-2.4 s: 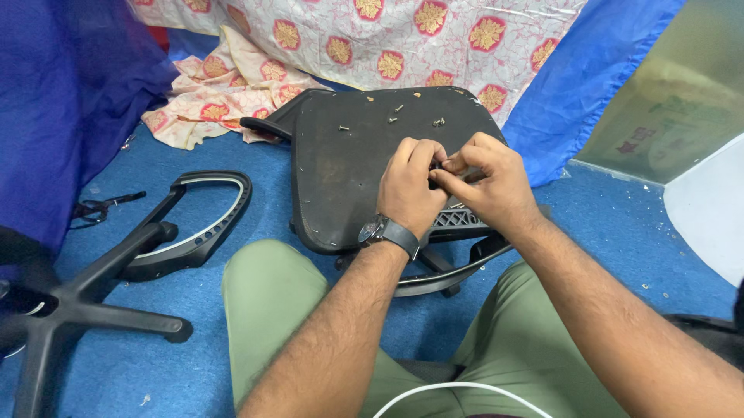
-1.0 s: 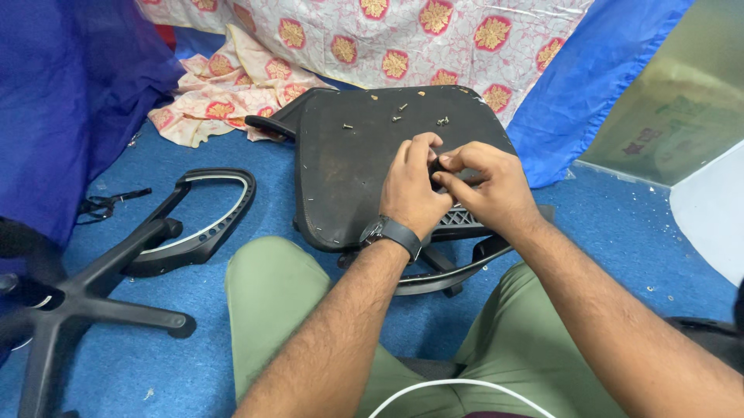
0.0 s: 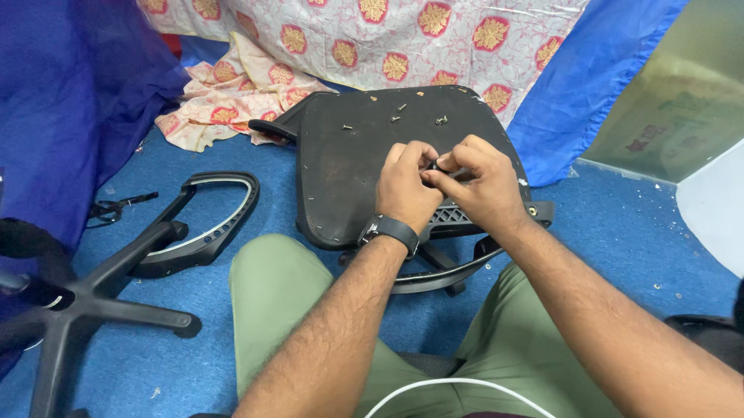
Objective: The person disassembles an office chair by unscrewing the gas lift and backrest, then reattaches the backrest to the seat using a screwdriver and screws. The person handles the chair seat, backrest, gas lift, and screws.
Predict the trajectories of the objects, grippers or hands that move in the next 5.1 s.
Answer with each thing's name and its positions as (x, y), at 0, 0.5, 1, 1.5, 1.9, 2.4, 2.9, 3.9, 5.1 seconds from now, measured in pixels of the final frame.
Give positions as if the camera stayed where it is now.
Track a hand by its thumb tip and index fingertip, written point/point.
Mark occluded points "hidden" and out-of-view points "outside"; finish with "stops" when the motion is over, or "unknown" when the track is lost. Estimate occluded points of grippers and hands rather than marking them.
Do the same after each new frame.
left hand: (435, 178)/(432, 154) (438, 177)/(427, 151) (439, 183)/(430, 157) (445, 184)/(433, 159) (444, 171)/(424, 148) (448, 181)/(432, 139) (444, 172)/(430, 130) (449, 179)/(427, 145) (446, 185)/(433, 151)

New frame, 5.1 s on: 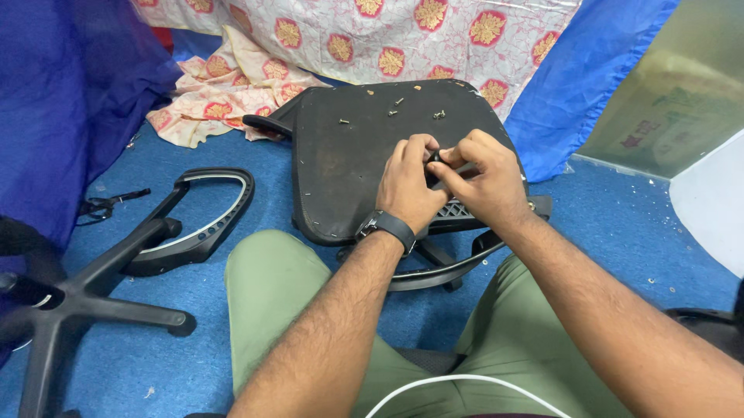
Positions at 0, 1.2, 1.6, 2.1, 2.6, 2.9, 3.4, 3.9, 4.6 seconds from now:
left hand: (446, 181)/(433, 147) (449, 181)/(443, 146) (440, 168)/(451, 139) (437, 173)/(442, 138) (436, 176)/(443, 148) (443, 173)/(443, 128) (442, 170)/(431, 124) (435, 175)/(433, 153) (437, 174)/(430, 151)

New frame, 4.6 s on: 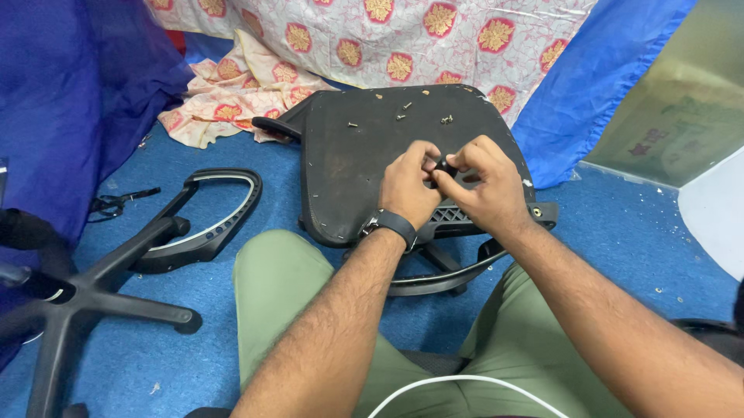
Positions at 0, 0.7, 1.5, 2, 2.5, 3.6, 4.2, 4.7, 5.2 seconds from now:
black-handled screwdriver: (441, 171) (439, 180) (448, 190) (448, 187) (447, 190) (439, 186) (441, 180) (435, 182) (510, 170)
black armrest with lattice bracket: (459, 215) (462, 212) (460, 222) (459, 221) (463, 217) (463, 217) (463, 217) (463, 217) (482, 216)
left hand: (443, 177)/(436, 154) (415, 222)/(407, 182) (411, 262)/(410, 218) (405, 260)/(411, 221) (455, 210)/(439, 183) (448, 190)/(434, 149) (448, 189)/(437, 144) (435, 201)/(424, 139) (427, 221)/(427, 197)
right hand: (439, 178)/(457, 168) (447, 182)/(448, 149) (446, 181)/(473, 170) (442, 177)/(471, 168) (442, 179)/(475, 175) (446, 179)/(458, 169) (443, 182)/(458, 171) (438, 195)/(450, 161) (527, 156)/(537, 131)

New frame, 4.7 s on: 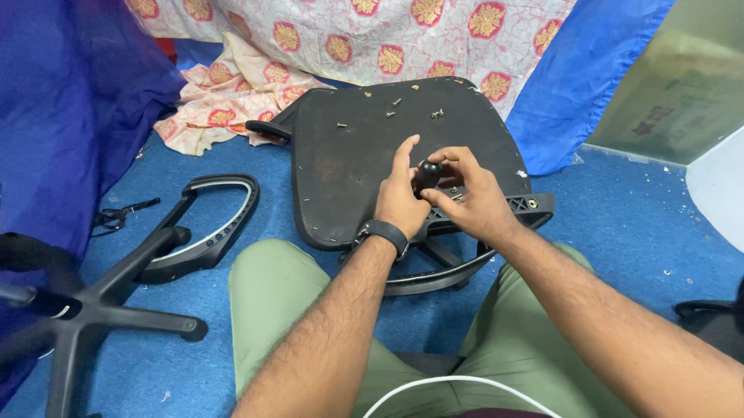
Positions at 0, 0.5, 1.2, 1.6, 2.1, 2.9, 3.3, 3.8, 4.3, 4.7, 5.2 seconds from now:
black-handled screwdriver: (424, 179) (501, 161) (551, 216) (560, 236) (527, 278) (530, 272) (529, 240) (467, 216) stops
black armrest with lattice bracket: (456, 212) (475, 211) (473, 223) (448, 235) (426, 245) (422, 239) (428, 238) stops
metal screw: hidden (419, 222) (419, 222) (419, 222) (419, 222) (419, 222) (419, 222) (419, 222) (420, 217) (418, 208) (419, 205)
left hand: (427, 197)/(412, 135) (421, 217)/(420, 194) (435, 233)/(446, 218) (407, 234)/(421, 223) (408, 258)/(403, 223) (407, 253)/(400, 219) (415, 216)/(410, 211) (416, 217)/(408, 215) (411, 215)/(407, 213) (413, 209)/(407, 207) (417, 200)/(415, 198)
right hand: (427, 192)/(437, 157) (519, 146)/(527, 120) (524, 197)/(532, 182) (514, 211)/(527, 213) (494, 222)/(493, 239) (491, 227)/(497, 239) (491, 221)/(504, 200) (450, 239)/(446, 224) (453, 242)/(449, 230) stops

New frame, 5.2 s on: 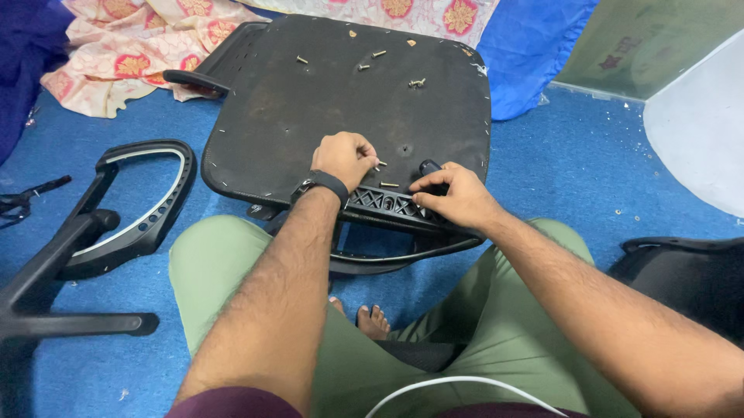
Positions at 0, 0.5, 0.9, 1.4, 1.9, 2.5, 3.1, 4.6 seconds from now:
black-handled screwdriver: (432, 179) (433, 179) (453, 189) (431, 143) (417, 142) (404, 144) (401, 145) (398, 150)
metal screw: (377, 166) (389, 197) (387, 198) (379, 196) (380, 196) (383, 194) stops
left hand: (374, 160)/(372, 158) (393, 196)/(384, 191) (390, 202)/(386, 195) (382, 200)/(382, 195) (382, 199)/(379, 190) (381, 197)/(382, 187) stops
right hand: (416, 201)/(413, 189) (416, 200)/(414, 189) (438, 181)/(415, 158) (425, 148)/(446, 86) (413, 144)/(451, 92) (414, 144)/(430, 101) (405, 139)/(416, 94) (401, 143)/(422, 110)

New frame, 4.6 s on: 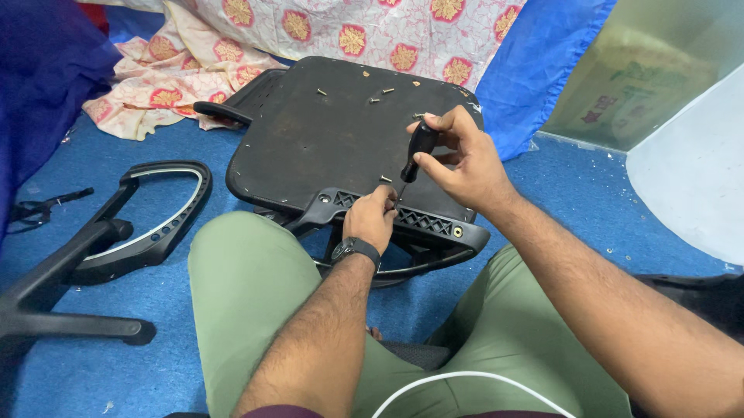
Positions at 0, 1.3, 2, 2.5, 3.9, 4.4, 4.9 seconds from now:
right hand: (417, 157)/(435, 130) (400, 158)/(424, 133) (401, 157)/(421, 133) (397, 157)/(423, 134) (408, 155)/(423, 136) (402, 154)/(425, 139) (401, 154)/(429, 139)

